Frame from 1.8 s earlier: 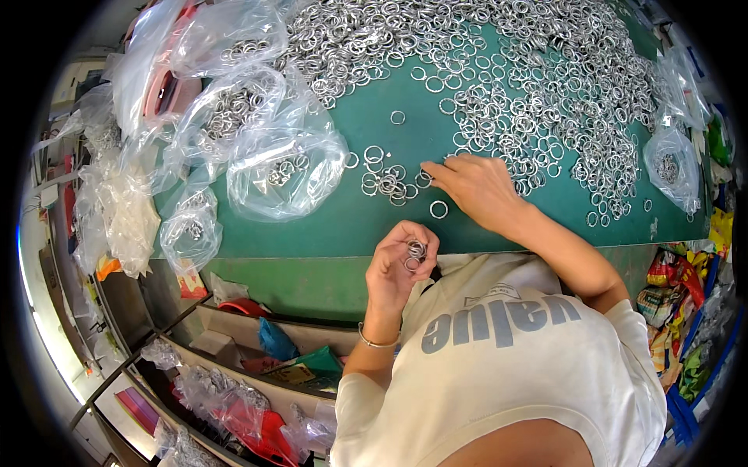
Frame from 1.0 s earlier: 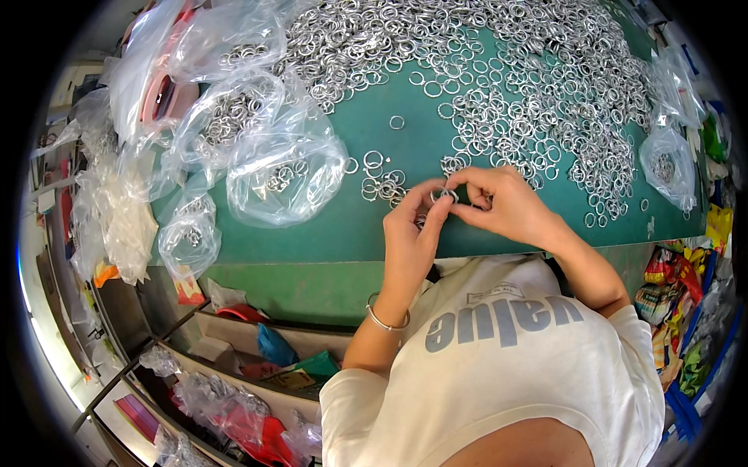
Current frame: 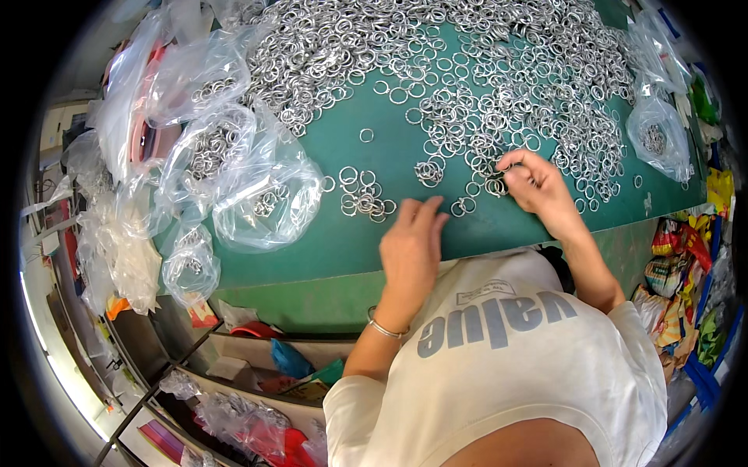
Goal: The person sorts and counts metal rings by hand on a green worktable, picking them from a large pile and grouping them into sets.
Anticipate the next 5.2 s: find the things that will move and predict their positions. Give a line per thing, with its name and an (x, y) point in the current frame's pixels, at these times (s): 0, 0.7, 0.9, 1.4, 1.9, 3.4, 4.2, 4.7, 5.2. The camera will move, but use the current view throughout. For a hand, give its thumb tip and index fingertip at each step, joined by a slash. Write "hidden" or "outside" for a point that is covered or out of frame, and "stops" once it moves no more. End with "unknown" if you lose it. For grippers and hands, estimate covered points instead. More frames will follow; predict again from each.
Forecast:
handful of silver metal rings: (402, 233) (421, 230) (438, 236) (436, 218) hidden (469, 177) hidden hidden hidden
handful of silver metal rings: (517, 172) (496, 188) (477, 184) (564, 192) (554, 172) (533, 157) (495, 159) (509, 167) (539, 161)
left hand: (435, 213)/(432, 199) (419, 209)/(430, 210) (428, 196)/(436, 224) (465, 197)/(467, 190) (451, 189)/(449, 177) (482, 163)/(486, 157) (475, 193)/(481, 184) (473, 178)/(475, 166) outside/(441, 4)
right hand: (503, 182)/(497, 174) (488, 199)/(489, 187) (477, 188)/(479, 177) (555, 147)/(541, 172) (539, 167)/(541, 157) (520, 153)/(519, 145) (502, 162)/(493, 150) (512, 176)/(511, 166) (516, 156)/(515, 154)

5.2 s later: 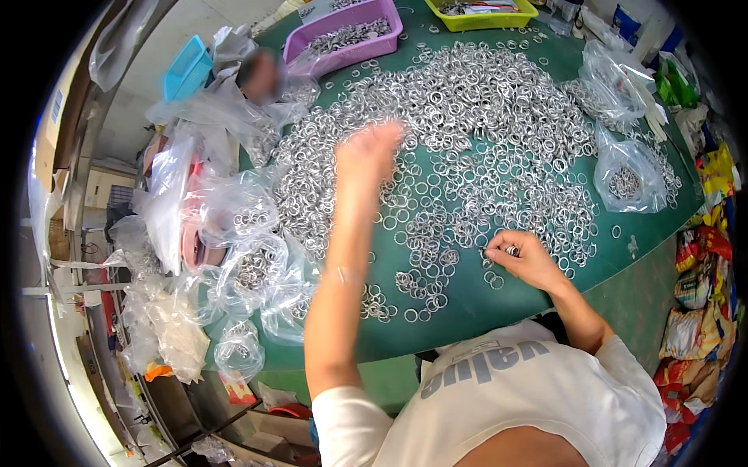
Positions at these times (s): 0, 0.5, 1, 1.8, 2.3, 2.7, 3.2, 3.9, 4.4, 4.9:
handful of silver metal rings: (511, 251) (560, 249) (585, 279) (608, 276) (621, 274) (599, 269) (567, 262) (572, 266) stops
left hand: (401, 135)/(407, 139) (463, 214)/(464, 210) (457, 268)/(459, 251) (546, 267)/(550, 254) (567, 264)/(563, 257) (553, 258)/(548, 255) (541, 254)/(541, 257) (538, 247)/(539, 257) (549, 256)/(550, 246) (549, 259)/(547, 256)
right hand: (489, 252)/(490, 250) (557, 212)/(543, 222) (570, 284)/(575, 276) (563, 279)/(567, 272) (619, 248)/(615, 250) (579, 232)/(580, 222) (556, 263)/(553, 249) (560, 256)/(561, 255) (563, 249)/(560, 250) (566, 251)/(562, 250)

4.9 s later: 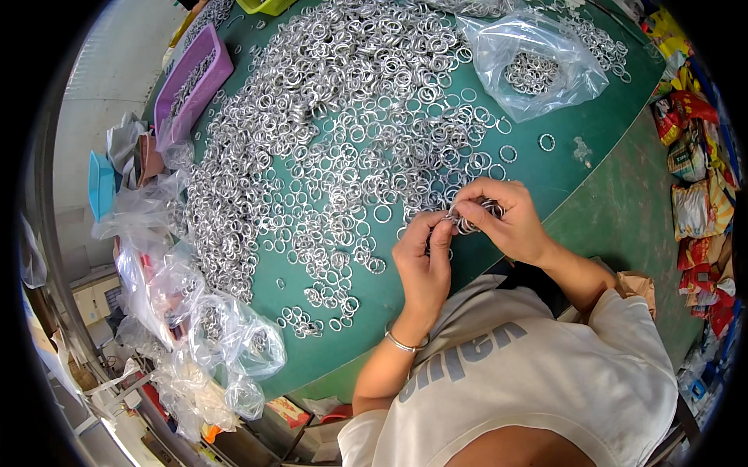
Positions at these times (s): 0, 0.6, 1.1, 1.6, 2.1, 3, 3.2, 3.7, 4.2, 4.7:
handful of silver metal rings: (429, 243) (413, 242) (399, 241) hidden hidden hidden hidden hidden hidden hidden
handful of silver metal rings: (479, 215) (485, 231) hidden hidden hidden hidden hidden hidden hidden hidden
loose cluster of silver rings: hidden (421, 168) (421, 168) (430, 166) (394, 209) (384, 215) (387, 215) (400, 225) stops
left hand: (448, 222)/(449, 216) (451, 230)/(450, 224) (407, 218)/(409, 211) (405, 164)/(412, 144) (369, 238)/(379, 216) (375, 246)/(375, 226) (371, 254)/(374, 223) (359, 223)/(355, 194) (349, 215)/(348, 201) (342, 194)/(341, 176)
right hand: (460, 206)/(459, 205) (468, 221)/(466, 219) (464, 191)/(464, 188) (452, 149)/(453, 142) (487, 151)/(490, 148) (429, 162)/(418, 155) (419, 201)/(406, 196) (405, 163)/(380, 148) (418, 143)/(392, 128) (400, 129)/(380, 112)

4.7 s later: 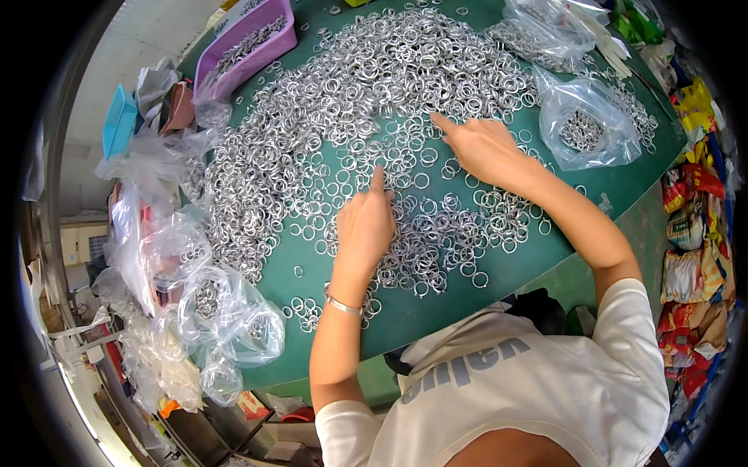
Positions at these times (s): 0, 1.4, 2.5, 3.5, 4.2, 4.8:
handful of silver metal rings: hidden hidden (348, 231) (391, 245) (384, 253) (403, 267)
handful of silver metal rings: hidden hidden hidden (432, 202) (437, 221) hidden
interlocked silver rings: hidden hidden hidden (412, 218) (409, 227) (416, 237)
left hand: (390, 196)/(392, 178) (372, 177)/(368, 175) (339, 209)/(348, 218) (409, 225)/(401, 221) (389, 227)/(400, 229) (401, 235)/(409, 229)
right hand: (459, 150)/(443, 129) (417, 164)/(421, 159) (403, 157)/(405, 158) (410, 205)/(404, 210) (413, 220)/(409, 225) (428, 240)/(426, 236)

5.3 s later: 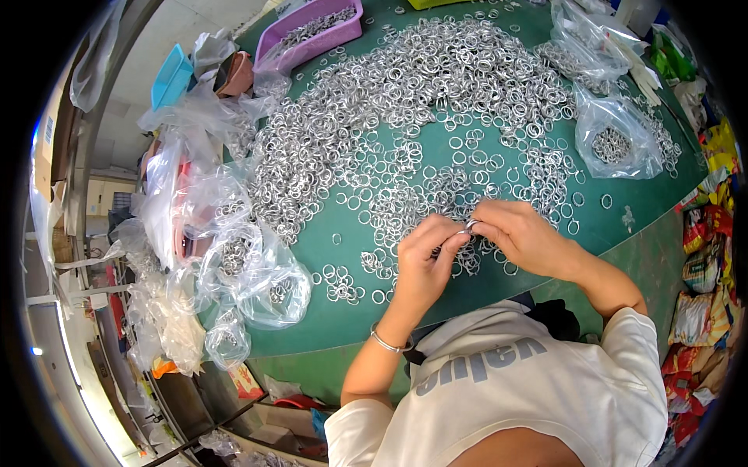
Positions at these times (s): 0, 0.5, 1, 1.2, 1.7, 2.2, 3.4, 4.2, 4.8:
handful of silver metal rings: (436, 251) (436, 264) (436, 278) (436, 279) hidden hidden hidden hidden hidden
interlocked silver rings: (469, 226) (474, 242) (474, 260) (476, 264) (478, 248) (494, 244) (521, 240) (635, 165) (665, 141)
left hand: (463, 233)/(462, 229) (462, 246)/(465, 247) (468, 255)/(469, 262) (466, 257)/(469, 263) (464, 239)/(469, 265) (481, 241)/(484, 254) (509, 225)/(511, 253) (492, 228)/(497, 217) (488, 244)/(492, 241)
right hand: (475, 230)/(478, 225) (479, 251)/(490, 246) (498, 268)/(495, 263) (488, 267)/(495, 265) (485, 248)/(498, 246) (506, 244)/(510, 242) (529, 239)/(533, 244) (617, 166)/(614, 172) (670, 137)/(667, 143)

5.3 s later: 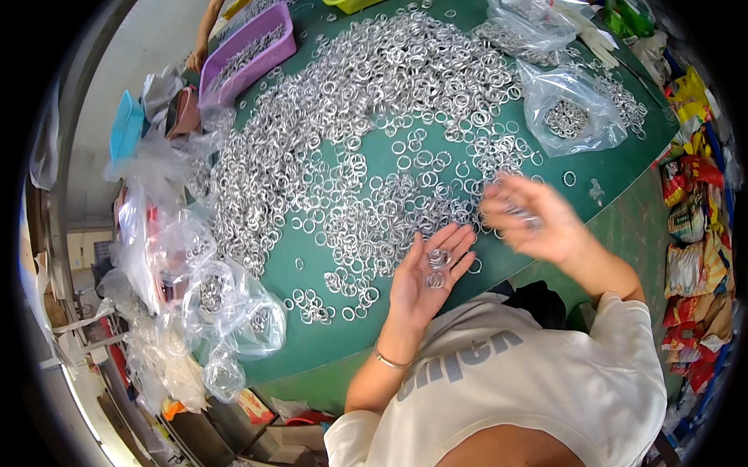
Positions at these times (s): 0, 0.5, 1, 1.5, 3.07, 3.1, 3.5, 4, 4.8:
handful of silver metal rings: (437, 267) (433, 256) (463, 193) hidden hidden hidden hidden hidden hidden
handful of silver metal rings: (521, 215) (437, 248) (463, 193) hidden hidden hidden hidden hidden hidden
loose cluster of silver rings: (407, 210) (407, 210) (407, 210) (407, 210) (341, 251) (342, 254) (324, 275) (312, 286) (312, 286)
small linked silver rings: hidden hidden hidden hidden hidden hidden (311, 282) (334, 267) hidden
left hand: (417, 232)/(453, 224) (405, 224)/(431, 205) (435, 223)/(396, 173) (380, 238)/(371, 212) (344, 251)/(339, 232) (346, 255)/(343, 238) (324, 271)/(313, 261) (319, 274)/(324, 261) (344, 285)/(343, 269)
right hand: (511, 169)/(496, 187) (437, 249)/(423, 237) (465, 163)/(450, 164) (517, 8)/(520, 4) (371, 231)/(352, 219) (376, 231)/(359, 220) (435, 190)/(423, 185) (350, 274)/(354, 264) (346, 202)/(344, 192)

